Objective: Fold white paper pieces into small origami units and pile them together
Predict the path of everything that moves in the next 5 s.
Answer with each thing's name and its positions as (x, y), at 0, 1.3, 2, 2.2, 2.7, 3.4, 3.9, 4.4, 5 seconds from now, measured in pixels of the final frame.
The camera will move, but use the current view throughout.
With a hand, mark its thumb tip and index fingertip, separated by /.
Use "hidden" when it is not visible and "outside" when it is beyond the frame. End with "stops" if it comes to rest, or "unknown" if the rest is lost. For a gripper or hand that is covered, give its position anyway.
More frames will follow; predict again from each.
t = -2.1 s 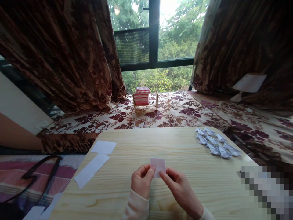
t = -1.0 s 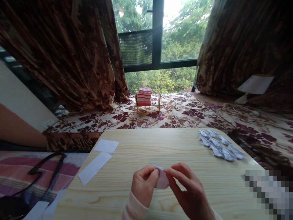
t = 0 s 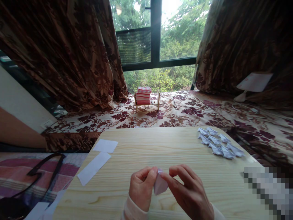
small folded white origami paper: (160, 183) (163, 180) (169, 178) (160, 167) (158, 164) (160, 164) (162, 165) stops
left hand: (157, 167)/(162, 177) (160, 170)/(165, 178) (162, 171)/(164, 183) (154, 164)/(156, 172) (153, 164)/(156, 169) (158, 170)/(160, 183) (163, 175)/(168, 184) (158, 173)/(162, 181) (159, 173)/(161, 185)
right hand: (171, 177)/(160, 175) (168, 171)/(169, 179) (169, 163)/(172, 175) (170, 166)/(165, 152) (165, 173)/(158, 173) (166, 167)/(162, 169) (165, 167)/(165, 174) (172, 166)/(168, 166) (167, 168)/(166, 172)

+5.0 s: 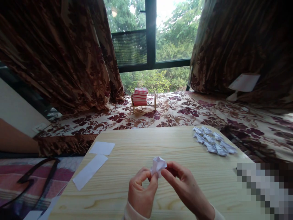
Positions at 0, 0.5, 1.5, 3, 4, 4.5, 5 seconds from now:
small folded white origami paper: (158, 166) (160, 167) (161, 172) (159, 177) (162, 177) stops
left hand: (156, 173)/(158, 184) (160, 175)/(165, 182) (155, 169)/(158, 179) (155, 171)/(159, 184) (154, 170)/(161, 181) (156, 172)/(164, 178) (152, 171)/(160, 175)
right hand: (164, 168)/(164, 171) (167, 164)/(169, 179) (164, 173)/(158, 166) (163, 174)/(152, 171) (163, 175)/(165, 182) (162, 173)/(164, 181) (171, 167)/(168, 169)

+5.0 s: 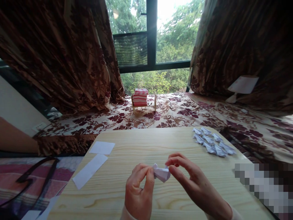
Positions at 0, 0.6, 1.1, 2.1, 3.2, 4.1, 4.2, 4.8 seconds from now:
small folded white origami paper: (162, 174) (165, 181) (159, 164) (163, 169) (162, 179) (164, 184) (164, 185) (164, 178)
left hand: (152, 170)/(160, 174) (158, 176)/(161, 186) (155, 170)/(153, 185) (160, 175)/(163, 185) (159, 174)/(160, 188) (159, 174)/(161, 189) (158, 174)/(160, 192) (158, 174)/(167, 183)
right hand: (171, 166)/(168, 168) (167, 173)/(170, 181) (167, 168)/(162, 161) (168, 170)/(161, 162) (164, 174)/(159, 176) (165, 180)/(161, 180) (165, 180)/(161, 182) (166, 174)/(165, 179)

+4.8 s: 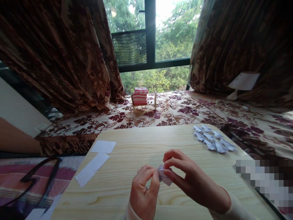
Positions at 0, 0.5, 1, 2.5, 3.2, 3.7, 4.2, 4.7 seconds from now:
small folded white origami paper: (164, 175) (165, 170) (158, 164) (160, 169) (162, 169) (161, 167) (162, 165) (163, 166)
left hand: (158, 171)/(167, 179) (160, 170)/(160, 186) (156, 168)/(159, 180) (162, 173)/(162, 186) (164, 175)/(170, 187) (160, 174)/(162, 188) (163, 174)/(165, 187) (163, 175)/(167, 187)
right hand: (166, 170)/(165, 176) (168, 158)/(164, 164) (164, 166)/(163, 170) (166, 169)/(163, 175) (167, 168)/(163, 173) (168, 167)/(166, 162) (164, 166)/(165, 171) (167, 166)/(169, 173)

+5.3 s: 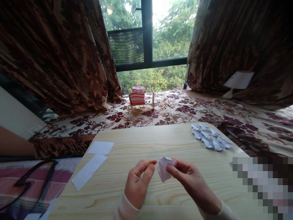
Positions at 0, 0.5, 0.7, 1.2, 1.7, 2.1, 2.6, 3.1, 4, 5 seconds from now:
small folded white origami paper: (165, 169) (162, 168) (163, 168) (162, 167) (162, 167) (161, 169) (164, 178) (155, 164) (165, 168) (168, 172)
left hand: (155, 166)/(160, 165) (156, 165)/(161, 170) (158, 167)/(164, 171) (156, 166)/(160, 174) (160, 168)/(161, 172) (160, 168)/(162, 176) (164, 174)/(166, 185) (157, 164)/(159, 165) (158, 167)/(162, 169) (164, 171)/(165, 177)
right hand: (166, 167)/(170, 176) (168, 164)/(167, 173) (168, 164)/(168, 173) (167, 165)/(169, 173) (166, 164)/(168, 172) (167, 162)/(165, 163) (162, 168)/(164, 175) (165, 169)/(165, 173) (169, 165)/(168, 169) (169, 160)/(170, 169)

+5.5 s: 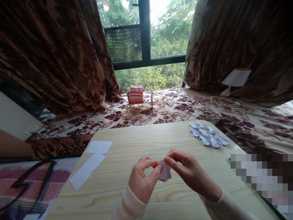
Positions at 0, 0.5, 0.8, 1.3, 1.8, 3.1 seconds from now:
left hand: (160, 166)/(163, 169) (157, 163)/(161, 172) (161, 167)/(161, 176) (159, 168)/(163, 171) (160, 171)/(164, 172) (156, 162)/(156, 172)
right hand: (165, 158)/(167, 168) (164, 159)/(167, 168) (164, 162)/(167, 171) (168, 168)/(165, 169) (169, 171)/(167, 173) (163, 160)/(168, 171)

